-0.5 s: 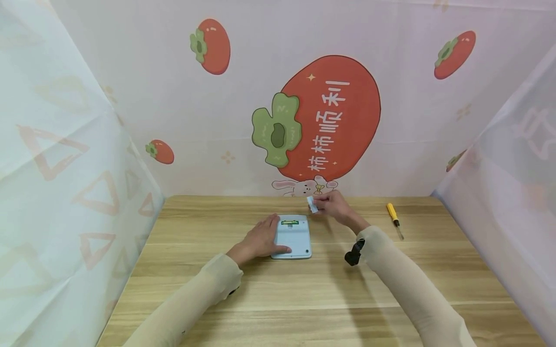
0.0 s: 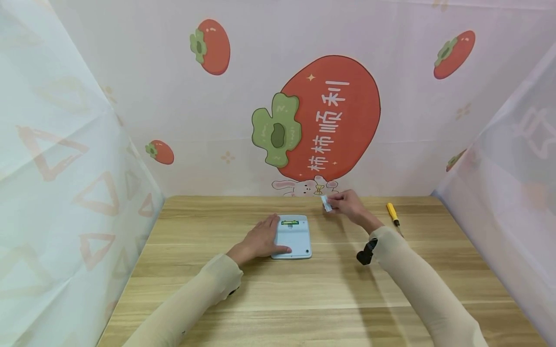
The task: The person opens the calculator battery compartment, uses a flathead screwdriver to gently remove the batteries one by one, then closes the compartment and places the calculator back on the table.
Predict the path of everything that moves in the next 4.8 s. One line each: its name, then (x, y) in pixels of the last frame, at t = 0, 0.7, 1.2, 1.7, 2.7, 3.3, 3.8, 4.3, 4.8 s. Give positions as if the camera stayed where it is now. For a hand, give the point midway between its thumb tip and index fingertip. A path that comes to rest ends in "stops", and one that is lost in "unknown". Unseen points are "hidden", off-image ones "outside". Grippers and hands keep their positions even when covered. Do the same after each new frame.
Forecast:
small light-blue battery cover: (327, 203) (345, 203) (354, 204) (359, 205) (357, 210) stops
right hand: (323, 201) (343, 201) (352, 201) (356, 203) (356, 207) (357, 208) (358, 208) (360, 209) (371, 199)

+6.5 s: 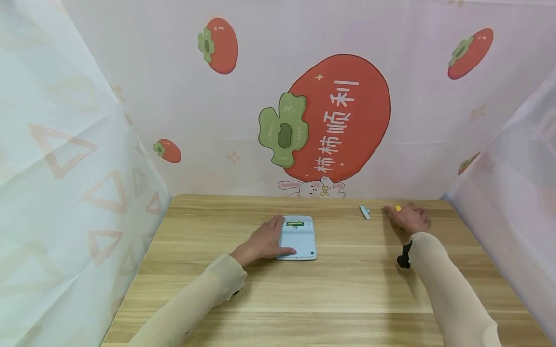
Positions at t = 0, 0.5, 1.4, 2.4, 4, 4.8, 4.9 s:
yellow-handled screwdriver: (398, 208) (398, 208) (398, 208) (398, 207) (410, 210) (395, 208) (395, 208)
right hand: (397, 208) (397, 209) (399, 206) (400, 208) (403, 200) (395, 189) (395, 189)

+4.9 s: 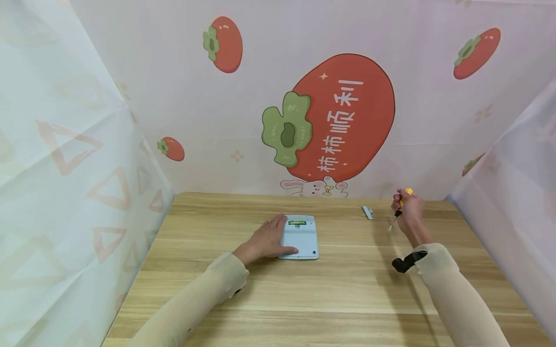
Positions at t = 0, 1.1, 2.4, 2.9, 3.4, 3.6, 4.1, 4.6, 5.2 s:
yellow-handled screwdriver: (400, 209) (379, 211) (346, 208) (333, 208) (323, 207) (321, 207) (316, 208) (313, 208) (311, 209)
right hand: (398, 189) (388, 192) (354, 185) (340, 185) (332, 185) (329, 185) (322, 187) (314, 190) (309, 191)

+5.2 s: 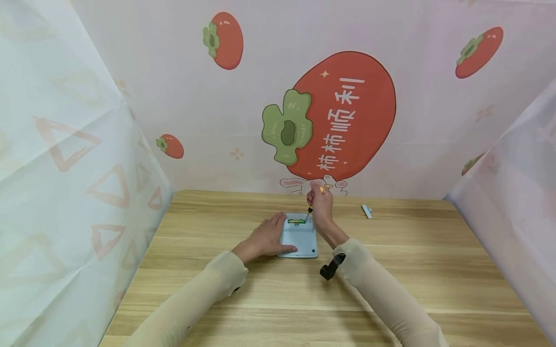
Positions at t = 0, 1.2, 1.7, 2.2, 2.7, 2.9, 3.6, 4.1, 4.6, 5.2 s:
yellow-handled screwdriver: (311, 207) (309, 210) (314, 210) (319, 210) (311, 208) (309, 209) (319, 210) stops
right hand: (309, 189) (309, 191) (320, 192) (327, 193) (312, 191) (310, 190) (329, 195) stops

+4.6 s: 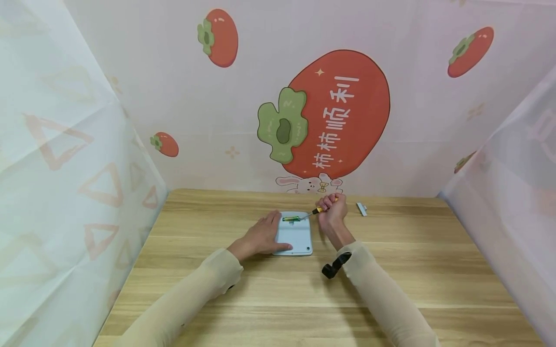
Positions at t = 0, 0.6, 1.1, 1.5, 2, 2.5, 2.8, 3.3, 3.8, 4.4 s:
yellow-handled screwdriver: (318, 210) (317, 209) (319, 209) (326, 211) (338, 213) (352, 216) (361, 218) (383, 226) (400, 230) hidden
right hand: (331, 196) (327, 193) (331, 192) (335, 192) (342, 192) (351, 192) (356, 192) (373, 191) (388, 189) (400, 194)

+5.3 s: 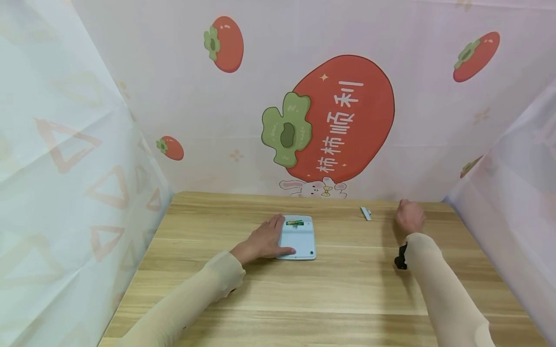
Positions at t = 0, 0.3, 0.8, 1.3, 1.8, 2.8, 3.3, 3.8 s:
right hand: (404, 207) (402, 210) (398, 214) (399, 211) (399, 211) (394, 210) (394, 204) (391, 201)

